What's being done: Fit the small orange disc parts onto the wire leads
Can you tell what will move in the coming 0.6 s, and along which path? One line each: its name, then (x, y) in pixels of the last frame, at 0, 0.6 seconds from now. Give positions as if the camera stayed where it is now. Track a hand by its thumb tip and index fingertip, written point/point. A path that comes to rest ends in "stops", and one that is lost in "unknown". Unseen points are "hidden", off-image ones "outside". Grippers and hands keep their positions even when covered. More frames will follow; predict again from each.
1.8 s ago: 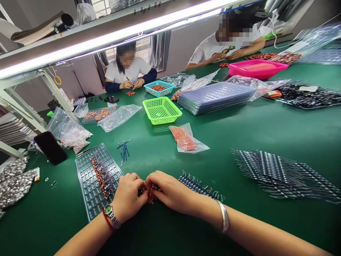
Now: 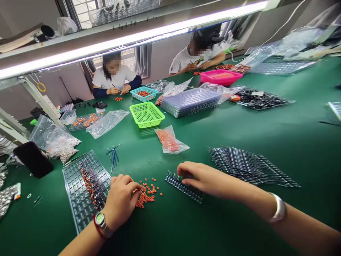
strip of black components with wire leads: (184, 188) (193, 185)
left hand: (140, 190)/(143, 192) (174, 180)/(170, 178)
right hand: (182, 178)/(181, 178) (199, 193)/(193, 180)

